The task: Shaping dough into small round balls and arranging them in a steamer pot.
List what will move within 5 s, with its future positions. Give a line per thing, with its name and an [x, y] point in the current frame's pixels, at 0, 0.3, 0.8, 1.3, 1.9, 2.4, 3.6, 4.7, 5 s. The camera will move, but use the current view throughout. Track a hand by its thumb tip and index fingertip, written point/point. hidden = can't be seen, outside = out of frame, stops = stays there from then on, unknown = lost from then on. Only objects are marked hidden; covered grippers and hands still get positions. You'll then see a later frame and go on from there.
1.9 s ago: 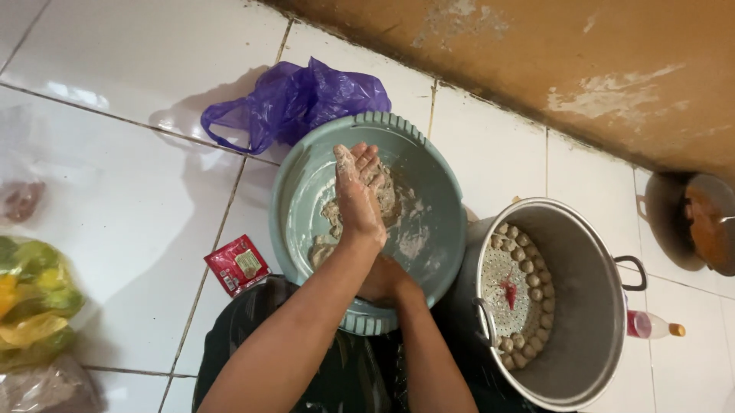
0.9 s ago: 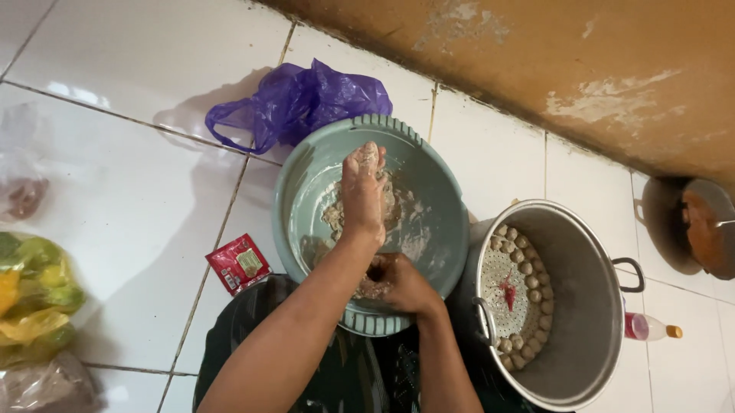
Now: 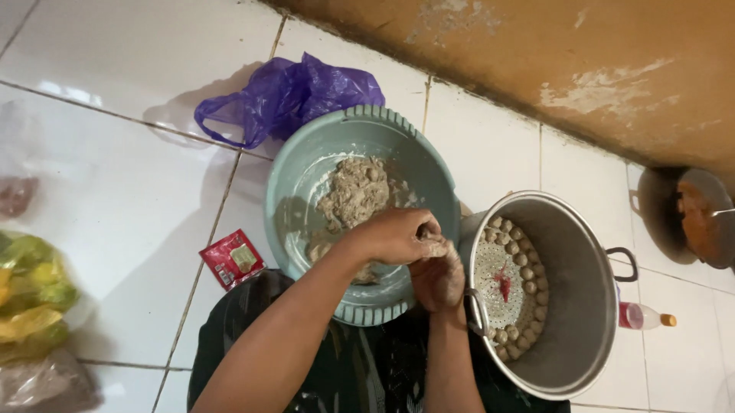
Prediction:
small dough ball: [436, 245] [426, 242] [423, 234] [416, 240] [421, 244] [414, 244] [404, 238] stops
left hand: [444, 251]/[434, 232] [411, 250]/[412, 230] [407, 239]/[407, 223] [400, 247]/[407, 235] [369, 240]/[369, 234] [365, 241]/[365, 236] [391, 249]/[382, 240] [385, 248]/[389, 240] [385, 247]/[387, 241]
right hand: [446, 241]/[427, 227] [447, 239]/[434, 236] [433, 237]/[429, 222] [424, 241]/[419, 238] [423, 238]/[422, 224] [414, 241]/[413, 233] [409, 239]/[403, 234] [403, 238]/[404, 243] [409, 235]/[404, 248]

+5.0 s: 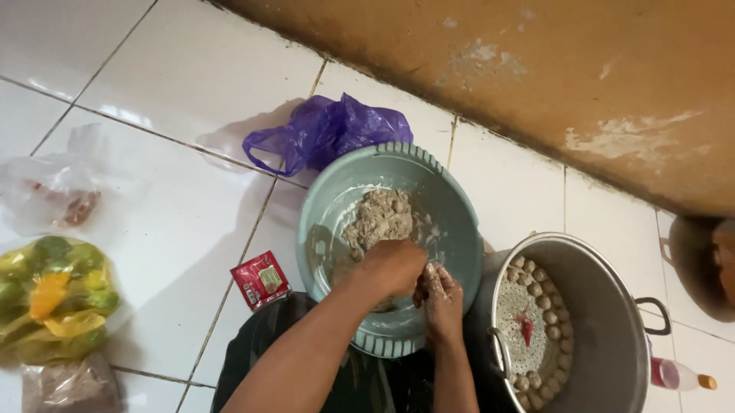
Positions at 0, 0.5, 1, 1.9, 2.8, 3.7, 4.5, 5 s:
small dough ball: [426, 275] [423, 275] [425, 277] hidden hidden hidden [446, 309] [439, 315]
left hand: [404, 279]/[407, 274] [404, 279]/[408, 272] [401, 279]/[405, 272] [427, 279]/[425, 280] [506, 290]/[501, 229] [484, 304]/[485, 216] [425, 292]/[461, 206] [395, 257]/[410, 181]
right hand: [428, 268]/[423, 282] [422, 270]/[419, 279] [418, 273]/[416, 277] [420, 277]/[415, 270] [518, 284]/[493, 229] [508, 394]/[523, 269] [496, 391]/[485, 262] [452, 324]/[452, 309]

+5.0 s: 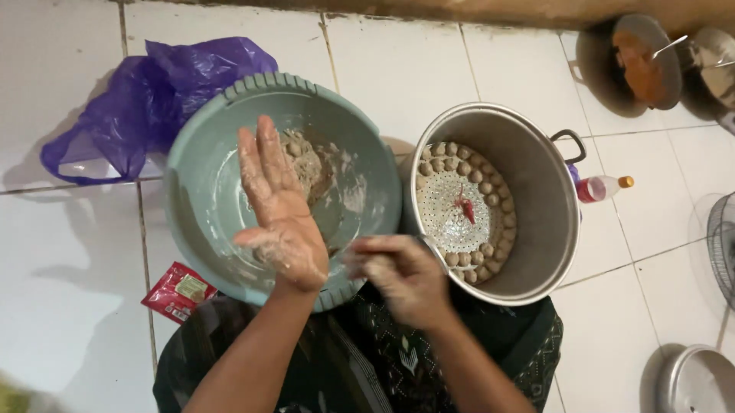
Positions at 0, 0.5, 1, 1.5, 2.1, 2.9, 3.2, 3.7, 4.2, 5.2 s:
small dough ball: [356, 262] [503, 207] [490, 238] [487, 239] [476, 257] stops
small dough ball: hidden hidden hidden hidden hidden hidden hidden [307, 241] [315, 213] [321, 211]
left hand: [233, 246]/[242, 139] [213, 202]/[221, 137] [189, 190]/[205, 137] [182, 190]/[203, 135] [234, 135]/[238, 120] [263, 173]/[244, 150] [267, 171]/[250, 147] [272, 231]/[273, 223] [287, 231]/[285, 219] [312, 244]/[308, 229]
right hand: [370, 265]/[366, 250] [498, 209]/[499, 196] [495, 240]/[486, 232] [486, 241]/[487, 234] [508, 201]/[510, 188] [310, 216]/[320, 213] [318, 256]/[321, 246] [307, 259]/[300, 244] [323, 205]/[319, 196] [323, 207]/[320, 199]

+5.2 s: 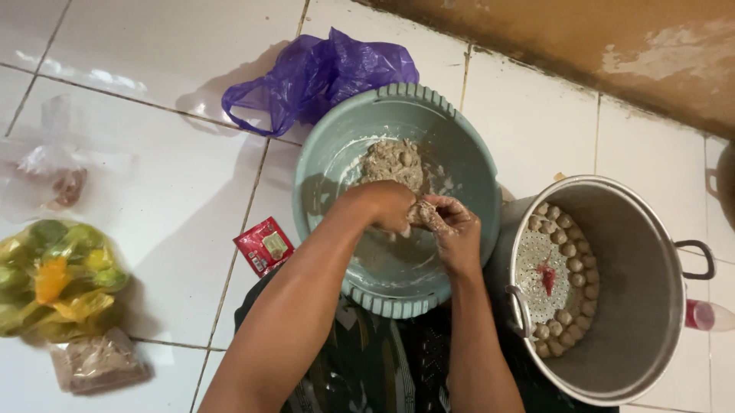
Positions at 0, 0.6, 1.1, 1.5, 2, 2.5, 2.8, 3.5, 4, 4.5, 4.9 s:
small dough ball: [421, 212] [403, 213] [433, 209] [437, 205] hidden hidden hidden hidden [452, 244] [452, 246] [419, 251]
left hand: [403, 239]/[401, 224] [379, 217]/[378, 212] [373, 223]/[373, 226] [372, 222]/[368, 218] [465, 167]/[438, 150] [495, 210]/[472, 131] [453, 202]/[463, 124] [375, 211]/[413, 120] [433, 293]/[468, 144] [417, 282]/[468, 146] [349, 170]/[363, 90]
right hand: [425, 209]/[424, 201] [407, 217]/[407, 206] [437, 201]/[437, 199] [437, 198]/[436, 197] [449, 201]/[441, 180] [507, 232]/[483, 179] [501, 287]/[483, 179] [477, 313]/[462, 180] [591, 313]/[547, 153] [594, 310]/[584, 153] [486, 236]/[429, 206]

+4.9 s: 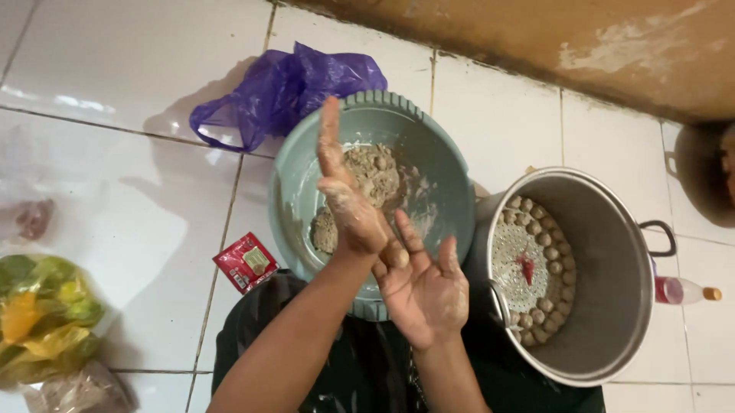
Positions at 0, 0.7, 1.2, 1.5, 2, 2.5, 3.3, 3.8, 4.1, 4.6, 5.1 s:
small dough ball: [397, 257] [464, 275] [565, 280] [553, 278] [538, 284] [536, 287] [540, 296] stops
small piece of dough: hidden hidden hidden hidden hidden hidden hidden [362, 253] [394, 238] [400, 221] [395, 223]
left hand: [319, 186]/[328, 107] [269, 174]/[286, 119] [283, 153]/[298, 119] [290, 140]/[306, 117] [288, 140]/[306, 120] [282, 137]/[299, 121] [264, 128]/[282, 110] [276, 122]/[293, 107] [399, 220]/[380, 220] [391, 235]/[390, 207] [379, 219]/[384, 209]
right hand: [459, 237]/[403, 213] [497, 274]/[479, 264] [570, 283]/[574, 270] [558, 290]/[558, 272] [547, 290]/[540, 279] [551, 294]/[553, 291] [376, 255]/[370, 238] [371, 261]/[359, 249] [387, 249]/[384, 240] [405, 223]/[406, 208] [399, 223]/[404, 220]

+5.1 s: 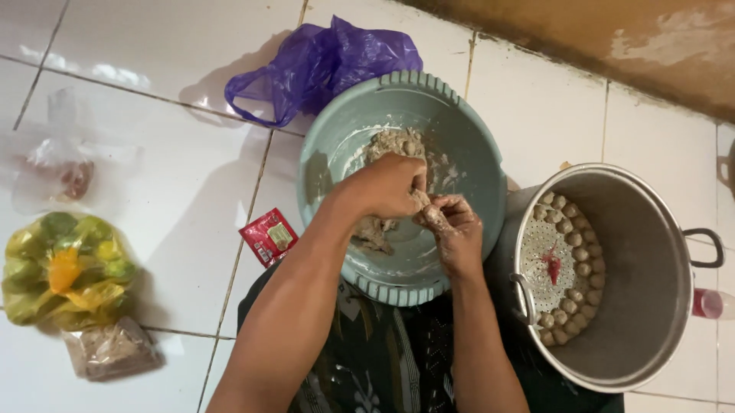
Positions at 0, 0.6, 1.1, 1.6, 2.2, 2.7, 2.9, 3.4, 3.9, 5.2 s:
small piece of dough: [426, 208] [426, 209] [428, 211] [466, 211] [431, 217] [449, 215] [447, 217] [452, 215] [433, 214] [450, 207]
left hand: [410, 202]/[416, 192] [407, 206]/[412, 195] [410, 220]/[427, 192] [403, 193]/[411, 187] [409, 216]/[426, 210] [406, 211]/[408, 201] [381, 215]/[391, 215] [370, 217]/[363, 213] [423, 213]/[423, 200] [376, 219]/[370, 208]
right hand: [429, 209]/[435, 206] [427, 209]/[429, 200] [423, 213]/[431, 203] [471, 214]/[475, 196] [430, 214]/[437, 211] [455, 211]/[451, 201] [448, 211]/[445, 203] [484, 202]/[454, 205] [440, 211]/[436, 203] [459, 198]/[445, 193]

